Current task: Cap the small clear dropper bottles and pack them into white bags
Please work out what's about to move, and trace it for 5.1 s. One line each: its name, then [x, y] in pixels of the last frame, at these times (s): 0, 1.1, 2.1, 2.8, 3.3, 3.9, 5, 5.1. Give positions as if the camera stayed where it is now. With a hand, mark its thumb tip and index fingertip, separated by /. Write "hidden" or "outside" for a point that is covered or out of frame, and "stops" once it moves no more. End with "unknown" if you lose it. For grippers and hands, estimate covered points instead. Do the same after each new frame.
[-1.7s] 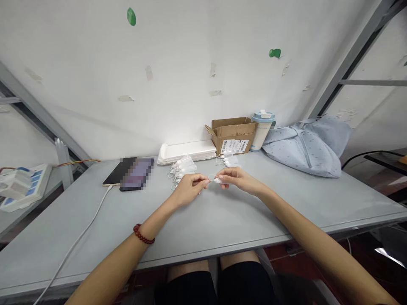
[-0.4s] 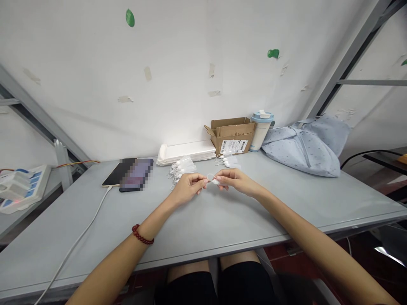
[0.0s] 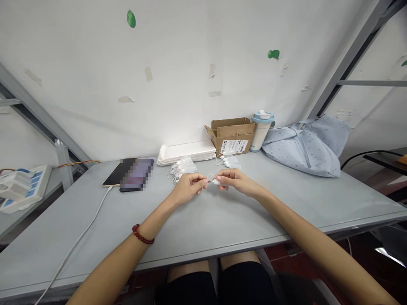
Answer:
small clear dropper bottle with white tip: [218, 181] [218, 182] [217, 184] [216, 189] [213, 183] [188, 172] stops
left hand: [212, 180]/[208, 188] [211, 181]/[207, 189] [210, 184]/[207, 189] [210, 189]/[209, 196] [206, 183]/[205, 189] [179, 174]/[179, 177] [175, 162]/[176, 163] [182, 165]/[184, 165]
right hand: [218, 178]/[215, 185] [217, 178]/[215, 185] [215, 180]/[214, 187] [213, 185]/[213, 192] [214, 181]/[215, 187] [229, 169]/[228, 169] [233, 170]/[230, 165] [233, 169]/[230, 166]

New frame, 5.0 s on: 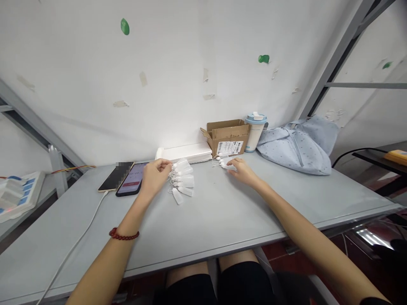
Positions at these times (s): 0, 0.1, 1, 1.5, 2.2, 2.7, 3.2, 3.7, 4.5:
small clear dropper bottle with white tip: [230, 167] [229, 167] [222, 173] [219, 174] [217, 177] [217, 178] [216, 179] [216, 178] [217, 176]
left hand: [172, 165]/[173, 166] [178, 168]/[180, 168] [200, 187]/[203, 182] [201, 184]/[203, 179] [202, 184]/[204, 187] stops
right hand: [229, 170]/[226, 166] [229, 170]/[227, 167] [221, 175]/[219, 174] [220, 171]/[218, 176] [218, 173]/[216, 179] [218, 174]/[216, 179] [217, 176]/[215, 181] [218, 174]/[217, 180] [219, 172]/[219, 179]

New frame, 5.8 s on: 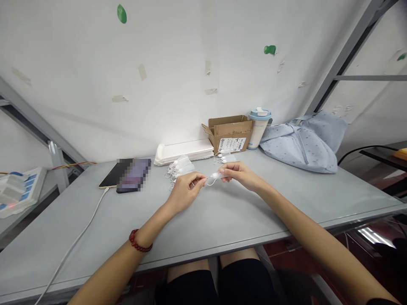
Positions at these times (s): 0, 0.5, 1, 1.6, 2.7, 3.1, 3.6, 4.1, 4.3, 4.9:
small clear dropper bottle with white tip: [219, 175] [218, 176] [217, 178] [215, 181] [216, 179] [216, 178] [216, 179] [186, 167] [187, 170] [191, 174]
left hand: [206, 180]/[207, 183] [205, 182]/[208, 185] [205, 183]/[207, 186] [204, 186]/[207, 190] [206, 183]/[208, 188] [205, 183]/[206, 188] [206, 182]/[207, 187] [181, 166]/[178, 172] [180, 170]/[176, 176] [181, 168]/[180, 175]
right hand: [220, 171]/[220, 178] [220, 171]/[219, 178] [217, 173]/[218, 180] [214, 177]/[214, 184] [216, 174]/[215, 180] [217, 173]/[216, 180] [217, 173]/[216, 180] [225, 168]/[224, 165] [227, 168]/[224, 163] [229, 169]/[228, 160]

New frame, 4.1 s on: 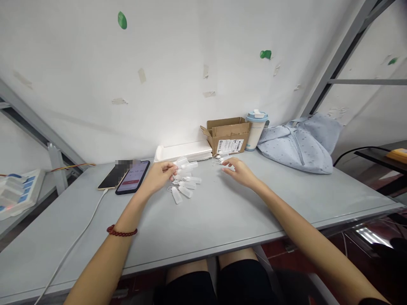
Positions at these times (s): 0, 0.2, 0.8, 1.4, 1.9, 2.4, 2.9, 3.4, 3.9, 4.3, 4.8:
small clear dropper bottle with white tip: [185, 169] [186, 171] [190, 175] [190, 175] hidden hidden hidden hidden hidden hidden hidden
small clear dropper bottle with white tip: [226, 163] [226, 163] [227, 163] [226, 169] [214, 176] [214, 178] [216, 176] [214, 181] stops
left hand: [180, 167]/[177, 173] [179, 171]/[175, 177] [180, 169]/[179, 176] [186, 170]/[186, 176] [200, 178]/[201, 175] [199, 176]/[199, 174] [203, 180]/[201, 188] stops
right hand: [223, 169]/[222, 166] [225, 169]/[222, 164] [228, 170]/[227, 161] [225, 171]/[223, 169] [214, 177]/[211, 179] [214, 179]/[211, 180] [214, 178]/[211, 178] [212, 183]/[210, 183] stops

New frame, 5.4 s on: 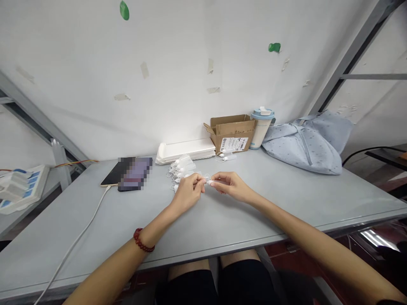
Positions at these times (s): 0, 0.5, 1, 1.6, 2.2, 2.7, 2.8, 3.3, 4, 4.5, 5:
small clear dropper bottle with white tip: [214, 182] [214, 180] [213, 181] [192, 163] [191, 171] [192, 172] [192, 172] hidden hidden hidden hidden
small clear dropper bottle with white tip: [231, 158] [231, 158] [231, 158] [231, 158] [231, 160] [232, 165] [229, 168] [218, 177] [217, 177] [216, 182] [214, 181]
left hand: [206, 180]/[205, 188] [207, 178]/[205, 186] [209, 181]/[204, 189] [186, 164]/[185, 169] [184, 171]/[180, 179] [179, 164]/[178, 172] [183, 164]/[183, 172] [205, 176]/[204, 172] [206, 175]/[202, 183] [210, 180]/[204, 186] [208, 180]/[207, 186]
right hand: [210, 184]/[211, 187] [211, 183]/[210, 183] [211, 184]/[209, 183] [221, 168]/[220, 164] [229, 166]/[229, 157] [229, 167]/[228, 166] [226, 168]/[226, 168] [215, 178]/[215, 185] [214, 177]/[214, 185] [211, 182]/[212, 188] [212, 181]/[213, 189]

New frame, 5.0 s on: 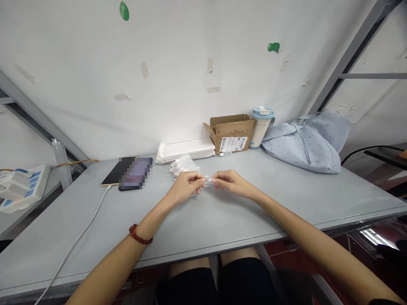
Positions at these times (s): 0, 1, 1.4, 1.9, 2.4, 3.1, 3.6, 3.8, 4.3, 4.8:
small clear dropper bottle with white tip: [214, 180] [215, 180] [214, 180] [214, 183] [213, 186] [213, 181] [208, 174] [190, 163] [190, 170] [191, 173]
left hand: [208, 179]/[207, 185] [209, 181]/[207, 187] [209, 182]/[207, 188] [210, 186]/[208, 192] [210, 189]/[209, 194] [211, 182]/[207, 189] [200, 174]/[197, 180] [186, 165]/[183, 172] [181, 166]/[177, 172] [176, 161]/[174, 169]
right hand: [211, 180]/[213, 188] [213, 178]/[214, 186] [213, 179]/[213, 187] [212, 184]/[211, 191] [211, 186]/[211, 194] [211, 180]/[211, 188] [215, 172]/[214, 177] [223, 166]/[222, 164] [226, 160]/[225, 149] [230, 156]/[228, 152]

